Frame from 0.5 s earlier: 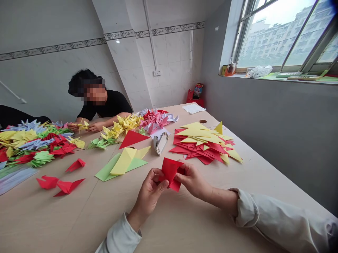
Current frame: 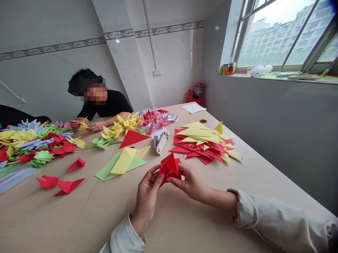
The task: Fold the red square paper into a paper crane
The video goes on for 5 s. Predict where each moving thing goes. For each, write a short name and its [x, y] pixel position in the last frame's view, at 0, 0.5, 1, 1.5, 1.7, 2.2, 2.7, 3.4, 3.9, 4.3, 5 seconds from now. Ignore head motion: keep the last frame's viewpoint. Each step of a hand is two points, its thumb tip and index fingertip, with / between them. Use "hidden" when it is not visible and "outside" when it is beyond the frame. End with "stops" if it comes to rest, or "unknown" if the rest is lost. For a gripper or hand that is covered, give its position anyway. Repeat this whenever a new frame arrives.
red origami paper: [170, 168] [169, 171] [173, 170] [170, 171] [163, 170] [162, 172] [159, 170] [158, 171] stops
left hand: [163, 173]/[162, 164] [165, 174]/[163, 163] [176, 188]/[171, 162] [167, 175]/[169, 166] [160, 173]/[164, 168] [160, 173]/[163, 169] [156, 172]/[164, 167] [153, 170]/[159, 167] [152, 172]/[158, 172] [150, 170]/[155, 169] [153, 169]/[158, 169]
right hand: [168, 178]/[170, 177] [167, 180]/[168, 182] [168, 178]/[169, 177] [166, 179]/[165, 175] [165, 179]/[166, 179] [162, 184]/[168, 184] [165, 176]/[172, 178] [167, 175]/[174, 179] [164, 179]/[165, 182] [167, 174]/[164, 182] [165, 180]/[159, 183]

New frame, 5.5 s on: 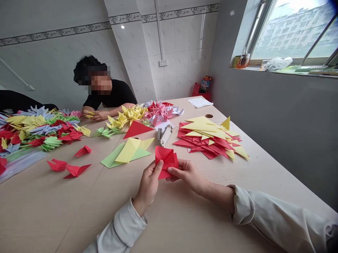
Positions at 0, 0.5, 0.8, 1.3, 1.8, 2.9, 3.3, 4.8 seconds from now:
red origami paper: [166, 162] [169, 160] [168, 159] [166, 158] [167, 166] [169, 170] [166, 170] [173, 172]
left hand: [164, 161]/[170, 161] [165, 163]/[168, 153] [164, 161]/[169, 156] [161, 160]/[165, 152] [165, 165]/[167, 158] [171, 170]/[172, 159] [169, 167]/[170, 162] [176, 175]/[171, 155]
right hand: [167, 168]/[165, 170] [169, 165]/[167, 166] [168, 166]/[167, 167] [182, 151]/[181, 150] [176, 161]/[175, 160] [177, 166]/[182, 168] [174, 165]/[175, 167] [171, 164]/[175, 165]

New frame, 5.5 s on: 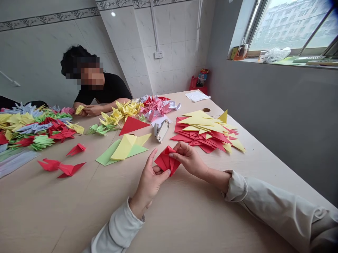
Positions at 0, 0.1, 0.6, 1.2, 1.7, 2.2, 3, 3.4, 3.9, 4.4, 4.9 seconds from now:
left hand: [171, 168]/[156, 150] [172, 169]/[157, 150] [176, 168]/[175, 163] [172, 166]/[177, 164] [176, 170]/[177, 164] [177, 169]/[178, 164] [174, 167]/[176, 166] [175, 168]/[176, 165] [174, 166]/[175, 161] [161, 158]/[159, 151] [164, 161]/[162, 157]
right hand: [170, 154]/[176, 156] [170, 153]/[176, 156] [172, 152]/[177, 156] [173, 150]/[179, 154] [174, 151]/[179, 154] [173, 151]/[178, 154] [172, 150]/[175, 152] [173, 150]/[176, 152] [171, 152]/[174, 155] [171, 155]/[173, 155] [168, 160]/[171, 159]

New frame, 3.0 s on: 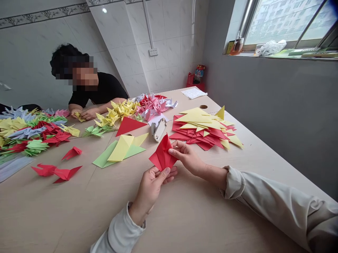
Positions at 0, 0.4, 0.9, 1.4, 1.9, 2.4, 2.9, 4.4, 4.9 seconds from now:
red origami paper: [164, 155] [164, 155] [163, 158] [165, 161] [164, 166] [158, 165] [155, 162] [162, 171] [164, 171]
left hand: [171, 167]/[173, 165] [173, 167]/[174, 164] [171, 166]/[172, 161] [158, 158]/[156, 151] [161, 161]/[159, 157] [161, 159]/[151, 152] [155, 156]/[145, 154] [164, 163]/[162, 160] [166, 164]/[164, 161]
right hand: [169, 150]/[171, 151] [169, 149]/[173, 152] [168, 152]/[171, 154] [168, 155]/[170, 154] [164, 160]/[168, 159] [160, 167]/[165, 158] [153, 175]/[161, 162] [165, 143]/[161, 145] [160, 154]/[163, 162]

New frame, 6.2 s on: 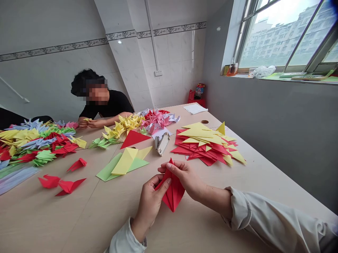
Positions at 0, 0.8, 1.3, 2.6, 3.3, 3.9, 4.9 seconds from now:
red origami paper: [172, 186] [173, 185] [173, 188] [170, 186] [171, 188] [172, 187] [171, 179]
left hand: [171, 178]/[172, 177] [169, 177]/[170, 181] [169, 178]/[171, 179] [167, 178]/[169, 179] [169, 178]/[169, 179] [168, 178]/[170, 180] [162, 174]/[162, 185]
right hand: [168, 163]/[162, 168] [166, 164]/[163, 164] [165, 166]/[160, 173] [170, 157]/[167, 163] [165, 164]/[164, 166] [164, 174]/[169, 177] [172, 171]/[174, 170]

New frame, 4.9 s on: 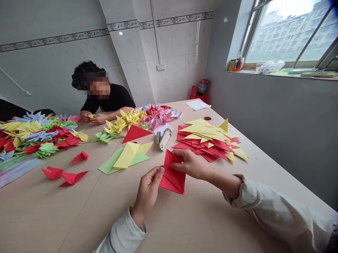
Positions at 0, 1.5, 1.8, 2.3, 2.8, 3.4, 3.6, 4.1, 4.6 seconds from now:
red origami paper: [173, 174] [175, 179] [176, 180] [177, 179] [177, 178] [177, 178] [175, 179] [178, 179] [166, 170]
left hand: [164, 169]/[164, 180] [169, 173]/[175, 175] [169, 173]/[175, 172] [168, 172]/[166, 166] [169, 173]/[164, 166] [167, 172]/[167, 165] [172, 174]/[167, 165] [170, 173]/[171, 167] [162, 167]/[163, 163]
right hand: [174, 166]/[176, 165] [171, 163]/[176, 167] [169, 157]/[172, 159] [166, 173]/[173, 170] [165, 167]/[172, 170] [166, 161]/[178, 169] [166, 163]/[177, 171] [172, 154]/[175, 162] [171, 167]/[168, 165]

